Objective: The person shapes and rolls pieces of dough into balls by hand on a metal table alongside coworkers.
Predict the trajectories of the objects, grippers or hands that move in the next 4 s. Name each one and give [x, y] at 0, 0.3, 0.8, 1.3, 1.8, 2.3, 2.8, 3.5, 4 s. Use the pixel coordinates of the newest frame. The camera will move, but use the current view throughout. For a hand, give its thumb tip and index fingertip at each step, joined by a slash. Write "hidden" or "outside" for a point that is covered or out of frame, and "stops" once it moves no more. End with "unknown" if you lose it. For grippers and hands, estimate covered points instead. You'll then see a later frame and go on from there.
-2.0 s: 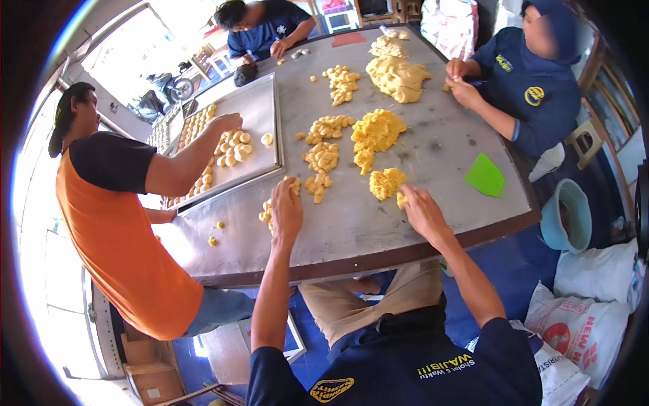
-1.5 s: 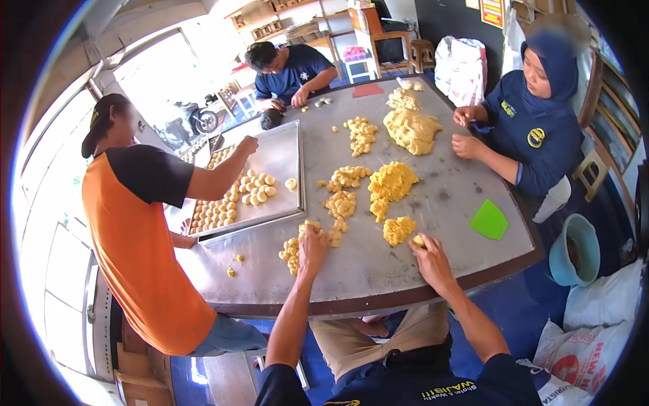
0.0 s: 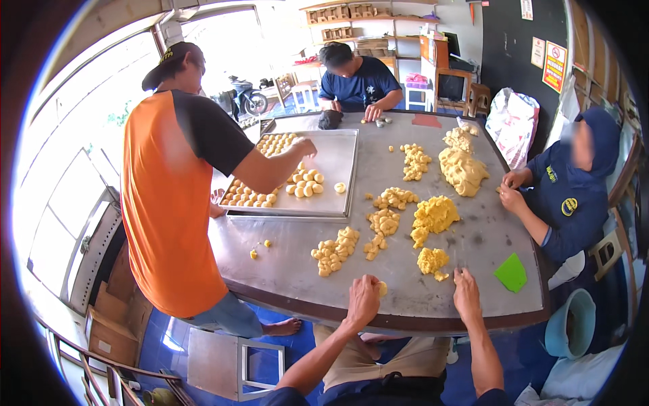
small pale dough piece: [381, 289] [403, 287] [396, 291] [399, 299] [379, 281] [378, 285] [373, 289] hidden hidden
left hand: [377, 284]/[374, 279] [399, 277]/[399, 278] [404, 293]/[401, 284] [410, 299]/[407, 291] [384, 277]/[390, 285] [379, 280]/[378, 279] [381, 252]/[375, 253] [358, 253]/[367, 236] [381, 286]/[376, 283]
right hand: [459, 284]/[455, 269] [441, 294]/[439, 280] [402, 295]/[401, 286] [400, 292]/[405, 273] [426, 272]/[424, 254] [436, 281]/[435, 262] [430, 278]/[434, 261] [438, 274]/[437, 260] [448, 278]/[446, 262]

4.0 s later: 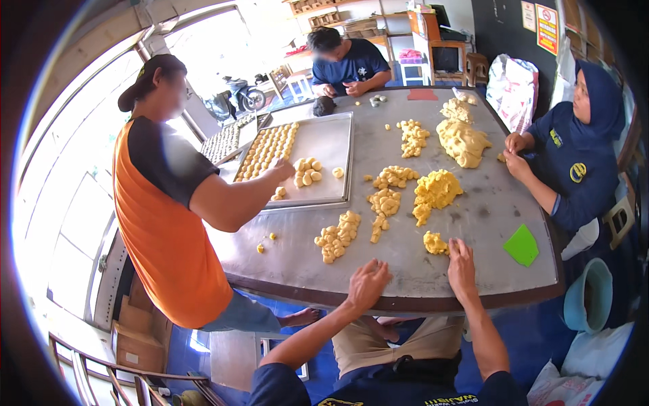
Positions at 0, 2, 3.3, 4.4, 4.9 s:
small lump of yellow filling: [435, 243] [435, 243] [431, 258] [423, 237] [445, 235]
small pale dough piece: hidden [427, 262] [381, 269] [382, 271] hidden
left hand: [389, 268]/[384, 265] [419, 254]/[423, 253] [376, 257]/[387, 262] [386, 239]/[380, 237] [366, 227]/[358, 221]
right hand: [458, 255]/[454, 239] [433, 264]/[433, 251] [443, 263]/[439, 250] [424, 250]/[417, 236] [451, 243]/[444, 225]

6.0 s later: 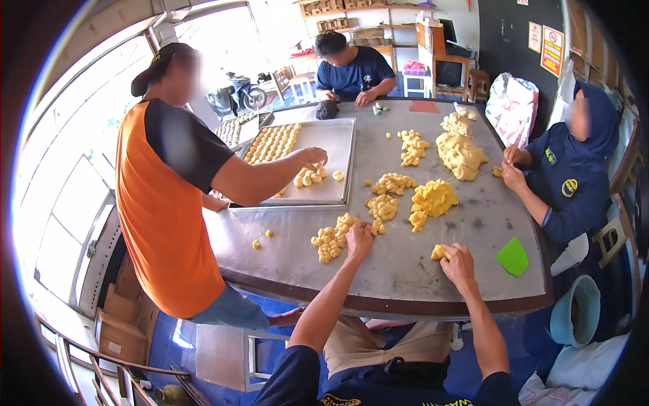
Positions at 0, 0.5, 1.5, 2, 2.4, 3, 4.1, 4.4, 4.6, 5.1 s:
small pale dough piece: hidden [371, 233] [385, 277] [386, 276] [387, 275] [397, 273] hidden hidden hidden [378, 273]
left hand: [370, 222]/[367, 223] [369, 232]/[369, 228] [403, 252]/[398, 240] [397, 255]/[390, 249] [383, 273]/[382, 268] [402, 271]/[399, 267] [380, 254]/[388, 265] [384, 264]/[388, 265] [385, 266]/[384, 265] [380, 238]/[376, 239]
right hand: [447, 255]/[443, 244] [454, 260]/[453, 246] [458, 266]/[458, 254] [464, 270]/[462, 256] [460, 279]/[457, 266] [405, 274]/[401, 262] [439, 261]/[439, 250] [455, 257]/[453, 246] [452, 260]/[450, 246] [450, 254]/[453, 237]

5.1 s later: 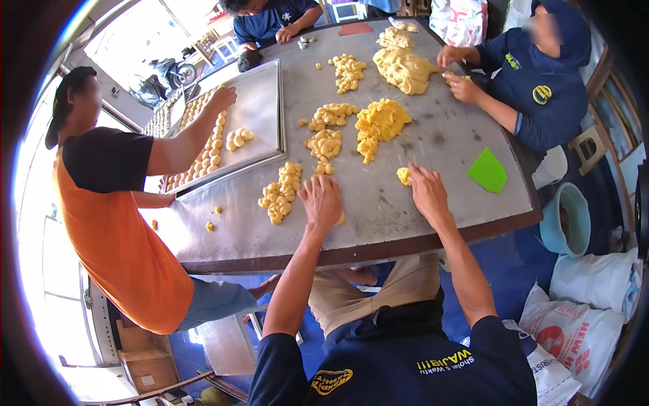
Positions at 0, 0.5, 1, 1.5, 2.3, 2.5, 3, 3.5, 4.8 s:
small pale dough piece: [340, 217] [277, 157] [257, 102] hidden hidden hidden hidden hidden hidden
small pale dough piece: hidden hidden hidden hidden hidden hidden [353, 214] [361, 202] [370, 220]
left hand: [330, 180]/[326, 182] [306, 193]/[290, 179] [315, 186]/[310, 179] [345, 190]/[334, 187] [352, 191]/[342, 184] [345, 206]/[336, 199] [340, 208]/[339, 205] [348, 194]/[352, 194] [373, 215]/[367, 213]
right hand: [414, 179]/[412, 160] [416, 186]/[412, 167] [409, 188]/[406, 173] [421, 181]/[418, 167] [429, 184]/[423, 175] [429, 192]/[423, 176] [433, 192]/[426, 179] [430, 193]/[425, 177] [378, 205]/[375, 184]

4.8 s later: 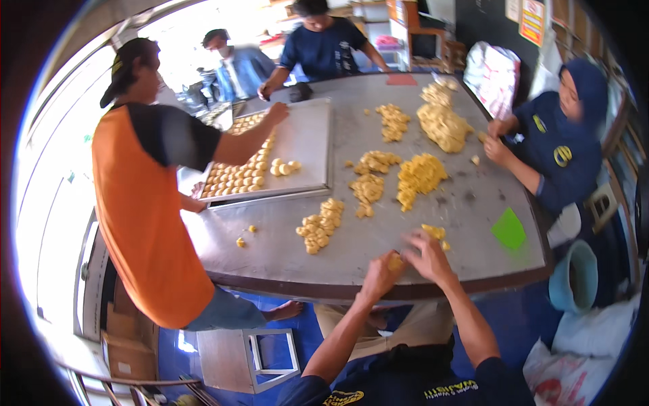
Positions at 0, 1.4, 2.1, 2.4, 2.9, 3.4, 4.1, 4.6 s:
small lump of yellow filling: [434, 232] [450, 235] [438, 234] [431, 233] [432, 236] [428, 233] stops
small pale dough piece: [396, 263] [359, 255] [367, 262] [334, 215] [283, 143] stops
small pale dough piece: hidden hidden hidden hidden [356, 236] hidden hidden [391, 248]
left hand: [403, 258]/[397, 255] [369, 246]/[368, 242] [368, 262]/[373, 247] [346, 213]/[341, 194] [361, 238]/[358, 229] [385, 228]/[378, 225] [375, 248]/[370, 242] [387, 241]/[385, 237]
right hand: [409, 249]/[409, 230] [459, 241]/[454, 232] [450, 244]/[442, 229] [434, 241]/[433, 228] [437, 244]/[432, 227] [439, 234]/[433, 229] [442, 234]/[438, 226] [439, 254]/[435, 241]

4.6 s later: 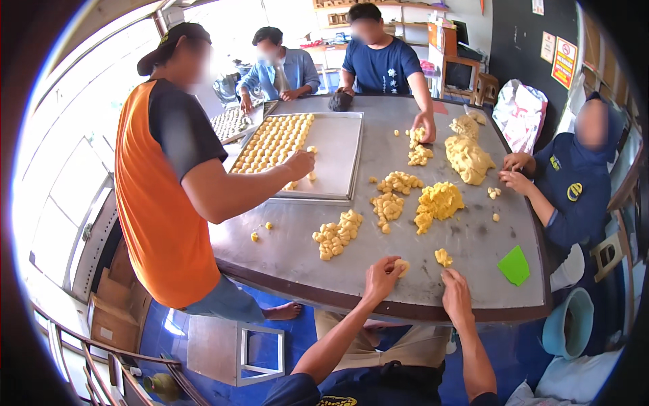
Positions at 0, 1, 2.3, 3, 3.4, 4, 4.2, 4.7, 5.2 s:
small lump of yellow filling: [443, 258] [443, 258] [436, 266] [436, 268] [436, 271] [444, 265] [438, 267] stops
small pale dough piece: [402, 268] [394, 279] [389, 275] [380, 283] [312, 163] stops
small pale dough piece: hidden hidden hidden hidden [382, 227] [379, 261] [378, 273] [381, 273] [384, 274]
left hand: [399, 260]/[397, 257] [409, 282]/[405, 273] [394, 267]/[392, 261] [381, 273]/[380, 264] [384, 230]/[377, 224] [386, 278]/[384, 266] [386, 253]/[376, 249] [392, 252]/[389, 248] [384, 266]/[378, 263]
right hand: [446, 281]/[444, 268] [406, 271]/[408, 259] [441, 273]/[442, 260] [433, 273]/[438, 259] [434, 272]/[436, 260] [438, 273]/[442, 258] [439, 272]/[441, 259] [446, 268]/[444, 253] [441, 283]/[440, 268]

